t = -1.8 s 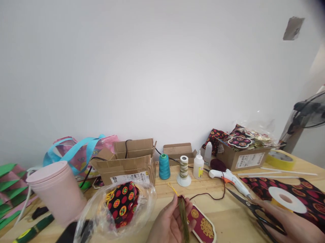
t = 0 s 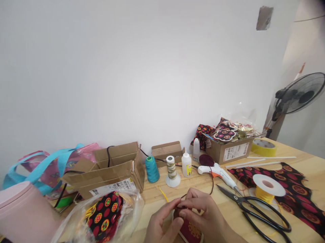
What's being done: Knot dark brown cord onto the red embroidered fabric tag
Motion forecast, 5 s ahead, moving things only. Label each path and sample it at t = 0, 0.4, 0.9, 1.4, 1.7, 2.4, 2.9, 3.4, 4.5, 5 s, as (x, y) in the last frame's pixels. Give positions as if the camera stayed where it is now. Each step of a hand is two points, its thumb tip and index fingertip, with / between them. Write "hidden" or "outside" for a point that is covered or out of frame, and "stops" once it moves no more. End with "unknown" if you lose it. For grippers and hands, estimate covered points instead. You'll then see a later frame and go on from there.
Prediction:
short dark brown cord: (180, 203) (176, 204) (173, 202) (176, 208) (177, 207) (176, 209) (179, 216) (180, 214) stops
left hand: (181, 213)/(180, 200) (174, 207)/(175, 209) (176, 206)/(179, 206) (181, 209)/(184, 220) (181, 210)/(183, 225) (180, 210)/(182, 225) (180, 212)/(182, 225) (182, 213)/(180, 232) (183, 214)/(187, 226) (185, 215)/(189, 222)
right hand: (179, 209)/(175, 211) (178, 205)/(179, 219) (179, 207)/(175, 214) (181, 208)/(181, 214) (182, 204)/(181, 212) (178, 209)/(175, 210) (186, 214)/(180, 218) (187, 214)/(182, 219) (186, 211)/(185, 205) (186, 219)/(181, 216)

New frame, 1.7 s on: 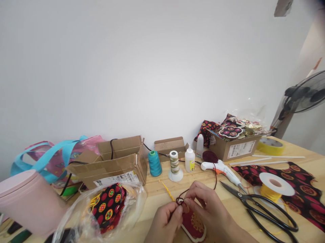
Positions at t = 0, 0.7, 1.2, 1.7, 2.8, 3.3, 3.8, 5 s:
short dark brown cord: (180, 201) (179, 203) (182, 209) (183, 207) (183, 208) (183, 205) stops
left hand: (185, 204)/(186, 218) (183, 204)/(185, 218) (184, 206)/(185, 218) (185, 207)/(183, 225) (187, 208)/(190, 220) (189, 209)/(193, 216) (187, 207)/(187, 225) (186, 206)/(187, 206)
right hand: (186, 198)/(185, 206) (182, 203)/(179, 204) (190, 208)/(184, 211) (190, 208)/(186, 212) (191, 205)/(190, 200) (190, 213)/(185, 210) (191, 208)/(183, 208) (190, 208)/(187, 209)

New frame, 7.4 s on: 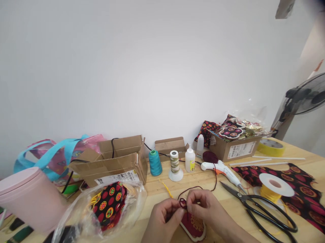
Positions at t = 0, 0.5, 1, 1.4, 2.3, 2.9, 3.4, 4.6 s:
short dark brown cord: (183, 204) (183, 204) (184, 205) (185, 208) (187, 211) (187, 209) (184, 206) (183, 205)
left hand: (187, 207)/(188, 207) (188, 207)/(187, 208) (188, 207)/(188, 209) (186, 211)/(188, 213) (187, 213)/(188, 216) (187, 213)/(187, 214) (188, 209)/(185, 213) (185, 203)/(183, 209)
right hand: (185, 205)/(189, 210) (185, 204)/(188, 209) (187, 206)/(190, 208) (191, 210)/(188, 212) (191, 212)/(191, 213) (190, 209)/(192, 211) (184, 204)/(187, 211) (185, 202)/(185, 206)

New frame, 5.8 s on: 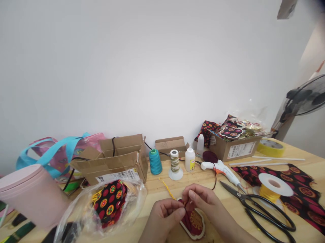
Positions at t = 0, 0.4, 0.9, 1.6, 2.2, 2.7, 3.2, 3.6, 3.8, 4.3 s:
short dark brown cord: (186, 204) (181, 205) (176, 207) (179, 199) (183, 203) (183, 200) (184, 199) (183, 198) (183, 199) (187, 205)
left hand: (187, 207)/(187, 209) (182, 201)/(180, 206) (174, 200)/(171, 207) (173, 195)/(179, 200) (184, 201)/(184, 210) (184, 200)/(182, 211) (185, 200)/(183, 211) (181, 200)/(184, 207) (182, 202)/(185, 211) (183, 206)/(187, 214)
right hand: (188, 193)/(185, 200) (179, 210)/(177, 208) (180, 219)/(192, 236) (184, 200)/(184, 209) (187, 195)/(191, 206) (190, 191)/(189, 203) (192, 192)/(190, 203) (190, 200)/(186, 203) (189, 199)/(187, 203) (187, 193)/(184, 197)

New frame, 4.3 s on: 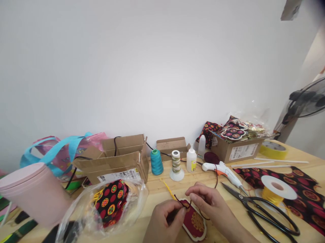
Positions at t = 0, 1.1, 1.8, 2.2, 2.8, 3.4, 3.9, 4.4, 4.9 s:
left hand: (184, 207)/(188, 215) (188, 207)/(188, 217) (186, 206)/(185, 216) (188, 209)/(189, 212) (187, 205)/(188, 214) (188, 205)/(189, 216) (186, 202)/(187, 221) (187, 204)/(188, 216) (188, 206)/(189, 219)
right hand: (189, 194)/(185, 198) (187, 202)/(182, 207) (189, 202)/(184, 207) (187, 200)/(191, 204) (185, 205)/(186, 209) (188, 207)/(184, 210) (188, 206)/(182, 208) (187, 205)/(183, 207) (186, 203)/(184, 208)

